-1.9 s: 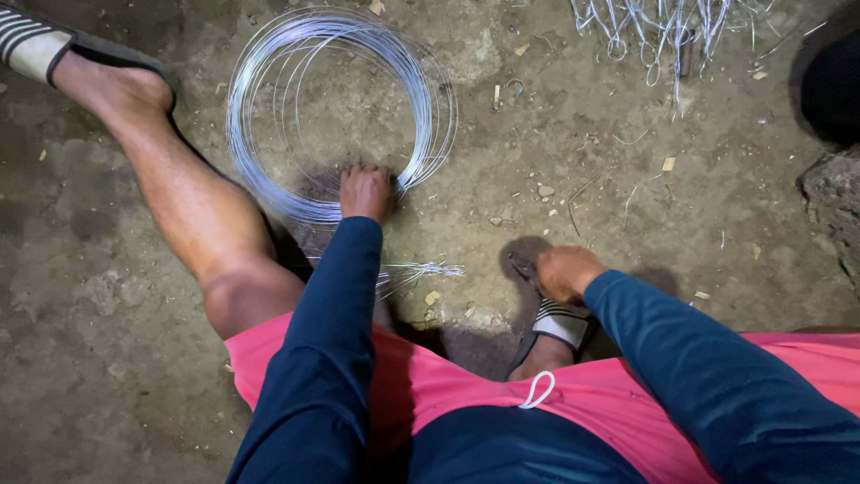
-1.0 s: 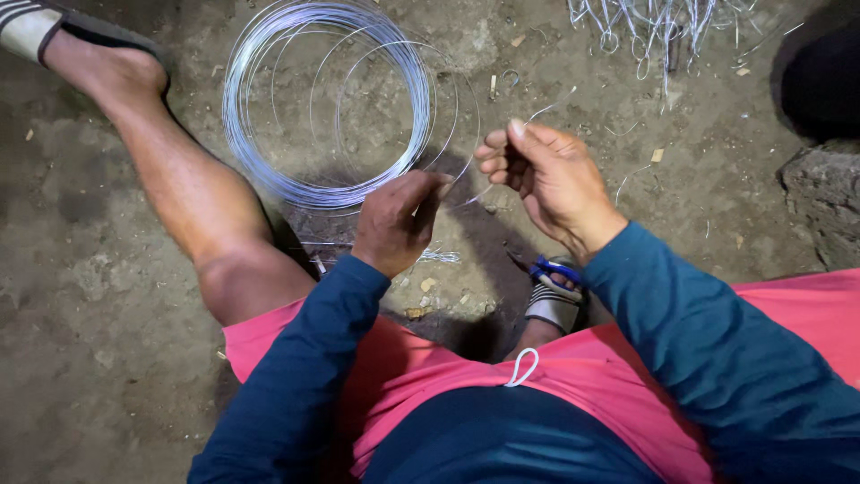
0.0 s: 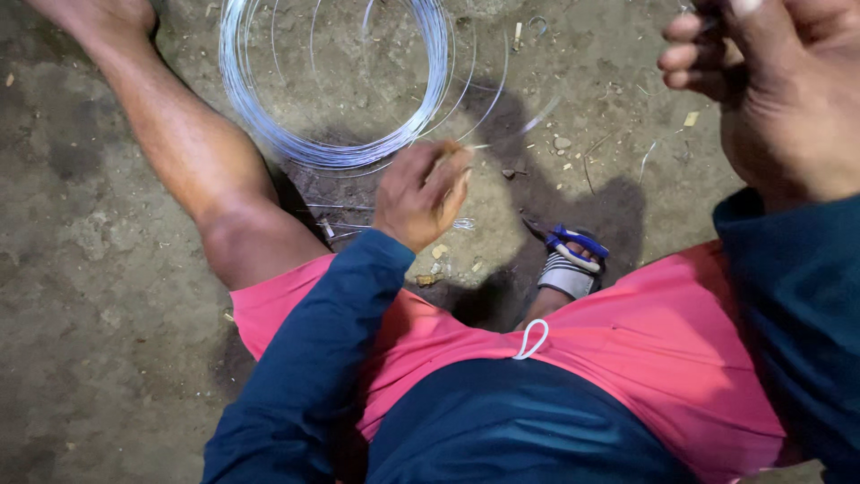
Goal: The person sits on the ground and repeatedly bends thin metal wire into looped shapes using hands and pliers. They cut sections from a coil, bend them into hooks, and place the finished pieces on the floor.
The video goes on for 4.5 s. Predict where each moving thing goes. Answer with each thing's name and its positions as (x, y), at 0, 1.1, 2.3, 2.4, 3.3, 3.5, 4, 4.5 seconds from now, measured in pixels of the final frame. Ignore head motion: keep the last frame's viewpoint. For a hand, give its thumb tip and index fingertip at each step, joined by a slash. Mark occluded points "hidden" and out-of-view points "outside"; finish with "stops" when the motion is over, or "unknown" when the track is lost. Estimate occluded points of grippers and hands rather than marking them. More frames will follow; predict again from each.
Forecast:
thin metal wire strand: (537, 121) (506, 100) (477, 74) (476, 80) (498, 88) (499, 90) (511, 101) (504, 111)
left hand: (463, 177)/(469, 151) (450, 201)/(448, 193) (452, 108)/(466, 57) (452, 120)/(470, 73) (478, 134)/(470, 110) (477, 135)/(473, 112) (491, 142)/(488, 123) (489, 146)/(485, 131)
right hand: outside/(709, 22) (587, 42)/(565, 2) (488, 100)/(481, 103) (491, 96)/(482, 97) (540, 59)/(539, 70) (536, 64)/(539, 78) (539, 80)/(542, 89) (515, 97)/(522, 110)

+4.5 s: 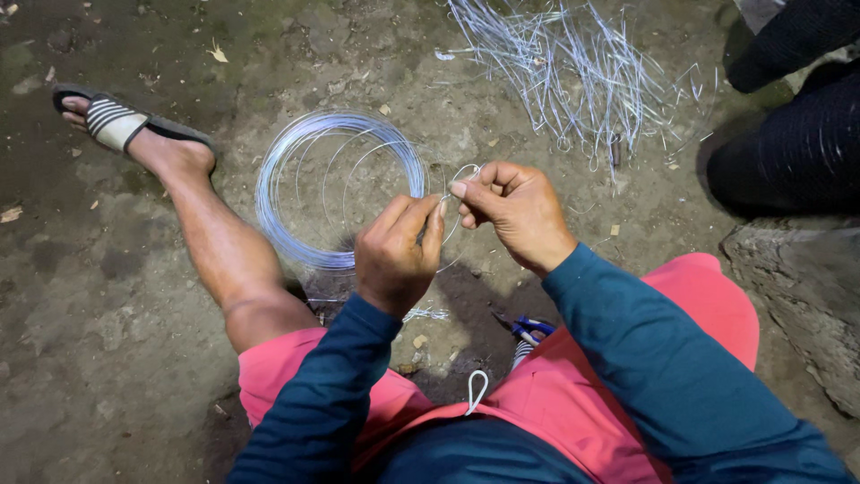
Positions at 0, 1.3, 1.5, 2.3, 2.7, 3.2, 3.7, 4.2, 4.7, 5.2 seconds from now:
thin metal wire strand: (451, 192) (455, 207) (457, 207) (442, 204) (448, 230) (444, 217) (449, 232) (458, 245) (461, 246) (438, 222)
left hand: (441, 209)/(438, 200) (438, 226)/(442, 220) (441, 224)/(446, 220) (431, 209)/(434, 208) (444, 244)/(445, 238) (434, 229)/(428, 225) (440, 252)/(440, 245) (447, 263)/(447, 251) (446, 258)/(451, 247) (423, 233)/(426, 221)
right hand: (460, 187)/(465, 196) (478, 197)/(478, 200) (480, 198)/(481, 199) (462, 223)/(463, 212) (466, 232)/(464, 218) (461, 234)/(453, 231) (461, 230)/(468, 216) (464, 231)/(466, 240) (469, 233)/(461, 241) (455, 233)/(447, 235)

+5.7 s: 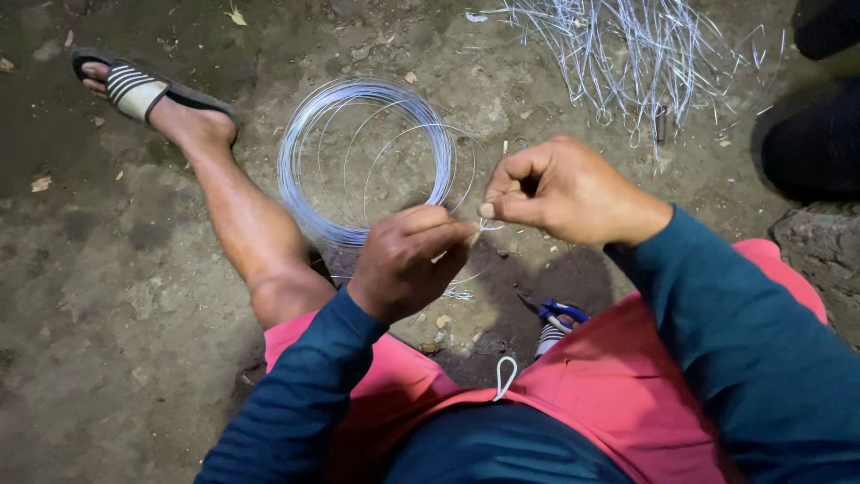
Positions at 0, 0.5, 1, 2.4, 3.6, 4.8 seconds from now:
thin metal wire strand: (482, 225) (467, 210) (455, 198) (482, 236) (482, 241) (477, 233)
left hand: (464, 245)/(469, 231) (454, 225)/(456, 212) (445, 211)/(444, 198) (466, 254)/(469, 246) (457, 272)/(470, 252) (467, 246)/(464, 240)
right hand: (493, 211)/(497, 212) (486, 207)/(478, 212) (468, 206)/(469, 211) (483, 224)/(497, 247) (498, 253)/(499, 250) (507, 246)/(503, 229)

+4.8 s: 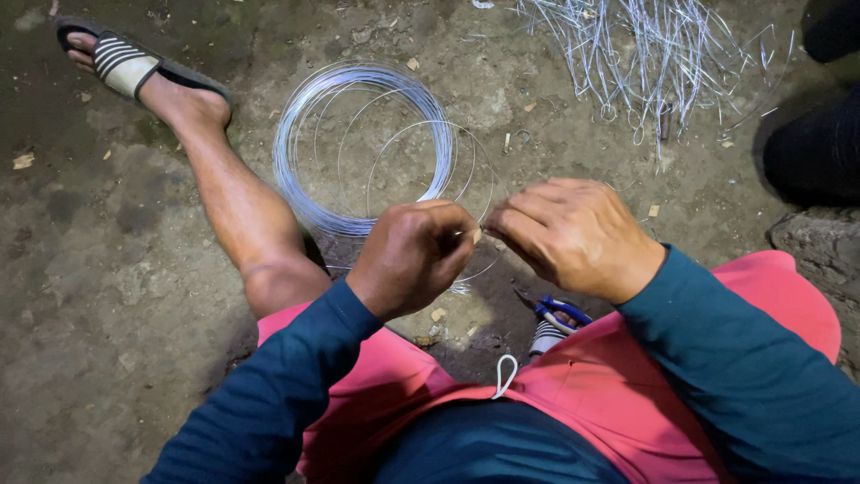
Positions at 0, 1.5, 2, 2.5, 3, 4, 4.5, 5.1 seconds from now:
thin metal wire strand: (481, 229) (487, 240) (493, 240) (493, 245) (489, 231) (492, 244) (490, 198) (433, 175)
left hand: (470, 242)/(467, 235) (468, 261)/(473, 249) (473, 256)/(472, 249) (476, 259)/(478, 247) (472, 244)/(470, 239) (473, 265)/(478, 251) (476, 219)/(475, 203) (382, 137)/(398, 129)
right hand: (511, 242)/(508, 225) (502, 249)/(510, 234) (514, 242)/(504, 248) (503, 242)/(498, 252) (505, 247)/(503, 229) (505, 244)/(511, 245) (519, 201)/(526, 200) (517, 226)/(526, 221)

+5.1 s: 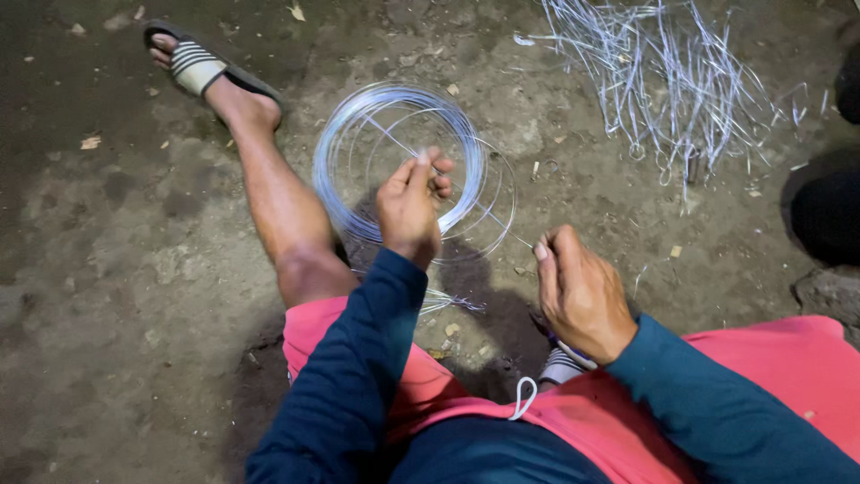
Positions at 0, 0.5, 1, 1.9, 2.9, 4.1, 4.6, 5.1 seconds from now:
blue-handled pliers: (548, 332) (548, 332) (548, 332) (541, 310) (504, 214) (536, 234) (503, 265) (618, 172)
thin metal wire strand: (464, 196) (456, 197) (405, 184) (422, 224) (454, 253) (455, 227) (469, 240) (587, 150)
left hand: (420, 157)/(435, 152) (390, 144)/(404, 138) (388, 146)/(402, 146) (424, 196)/(438, 205) (465, 234)/(479, 218) (453, 171)/(471, 170) (444, 145)/(458, 140) (516, 280)/(510, 251)
right hand: (540, 252)/(548, 248) (549, 272)/(556, 266) (552, 266)/(564, 243) (555, 327)/(567, 325) (501, 239)/(501, 225) (536, 249)/(524, 242) (492, 299)/(498, 286) (569, 188)/(581, 186)

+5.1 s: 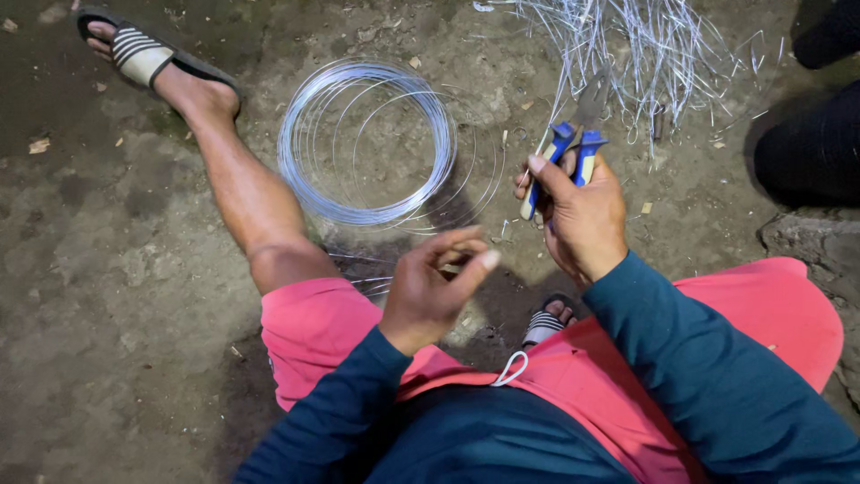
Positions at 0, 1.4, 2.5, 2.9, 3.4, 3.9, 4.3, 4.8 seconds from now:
blue-handled pliers: (575, 140) (501, 241) (498, 250) (497, 243) (489, 251) stops
thin metal wire strand: (552, 121) (492, 77) (523, 102) (485, 158) (478, 167) (472, 172) (479, 168) (496, 159)
left hand: (489, 261)/(482, 232) (422, 223)/(433, 221) (436, 234)/(446, 240) (435, 236)/(426, 220) (433, 240)/(428, 212) (439, 232)/(429, 224) (435, 226)/(430, 228) (434, 223)/(442, 230)
right hand: (538, 162)/(550, 159) (493, 259)/(498, 253) (493, 270)/(495, 254) (490, 267)/(498, 260) (487, 276)/(493, 263) (488, 275)/(501, 268) (485, 275)/(495, 265) (485, 270)/(493, 260)

